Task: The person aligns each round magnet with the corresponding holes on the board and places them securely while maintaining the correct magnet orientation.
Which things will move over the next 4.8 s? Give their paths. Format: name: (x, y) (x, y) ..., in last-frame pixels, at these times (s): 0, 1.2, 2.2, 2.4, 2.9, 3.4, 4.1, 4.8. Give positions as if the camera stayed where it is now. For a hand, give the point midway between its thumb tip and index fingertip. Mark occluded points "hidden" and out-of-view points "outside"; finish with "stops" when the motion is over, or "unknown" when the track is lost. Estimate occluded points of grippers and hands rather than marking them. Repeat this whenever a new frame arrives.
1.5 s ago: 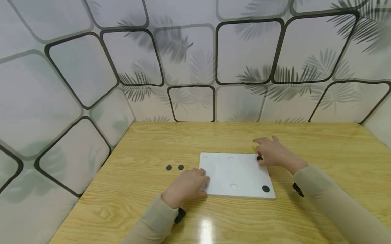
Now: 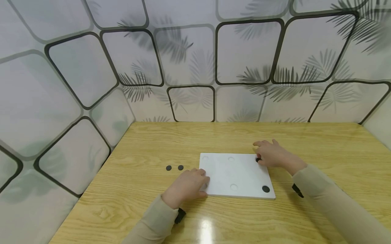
right hand: (260, 162) (260, 162) (265, 162) (266, 162) (270, 163) (273, 163) (276, 165) (282, 165)

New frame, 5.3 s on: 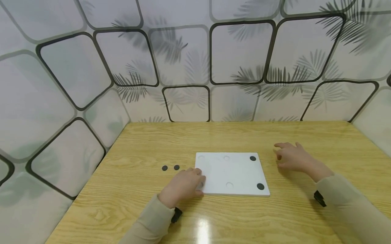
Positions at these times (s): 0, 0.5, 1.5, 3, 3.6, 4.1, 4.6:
right hand: (279, 163) (282, 164) (288, 166) (294, 169) stops

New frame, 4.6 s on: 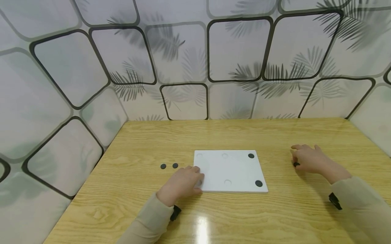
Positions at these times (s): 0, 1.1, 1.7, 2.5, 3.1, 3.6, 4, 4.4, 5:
round black magnet: (296, 164) (294, 166) (287, 165) (278, 165) (272, 165) (269, 165) (266, 166) (264, 166) (260, 167)
right hand: (294, 166) (293, 168) (287, 168) (279, 168) (274, 167) (270, 166) (267, 167) (264, 168) (261, 169)

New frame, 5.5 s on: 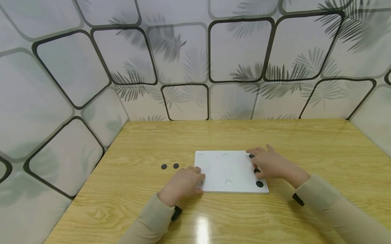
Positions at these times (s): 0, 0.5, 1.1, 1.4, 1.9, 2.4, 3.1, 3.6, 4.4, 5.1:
round black magnet: (257, 171) (254, 173) (249, 175) (245, 176) (240, 177) (236, 179) (230, 181) stops
right hand: (259, 172) (255, 175) (250, 176) (246, 177) (241, 179) (237, 181) (232, 182) (230, 184) stops

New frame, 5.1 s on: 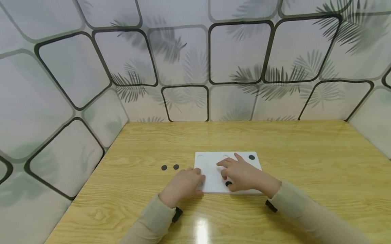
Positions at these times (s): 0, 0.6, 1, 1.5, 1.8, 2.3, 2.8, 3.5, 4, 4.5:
left hand: (202, 189) (202, 190) (202, 190) (202, 189) (202, 189) (202, 189) (202, 190) (202, 189) (201, 185) (195, 177)
right hand: (228, 184) (230, 177) (233, 175) (244, 175) (251, 174) (251, 179) (253, 185) stops

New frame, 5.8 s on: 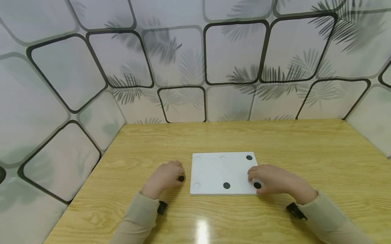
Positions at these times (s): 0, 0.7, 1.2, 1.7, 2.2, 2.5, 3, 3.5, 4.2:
round black magnet: (181, 178) (180, 180) (181, 181) (180, 183) (181, 180) (181, 179) (188, 177) (199, 171) hidden
left hand: (182, 180) (181, 183) (180, 184) (178, 185) (177, 184) (177, 183) (188, 179) (197, 173) unknown

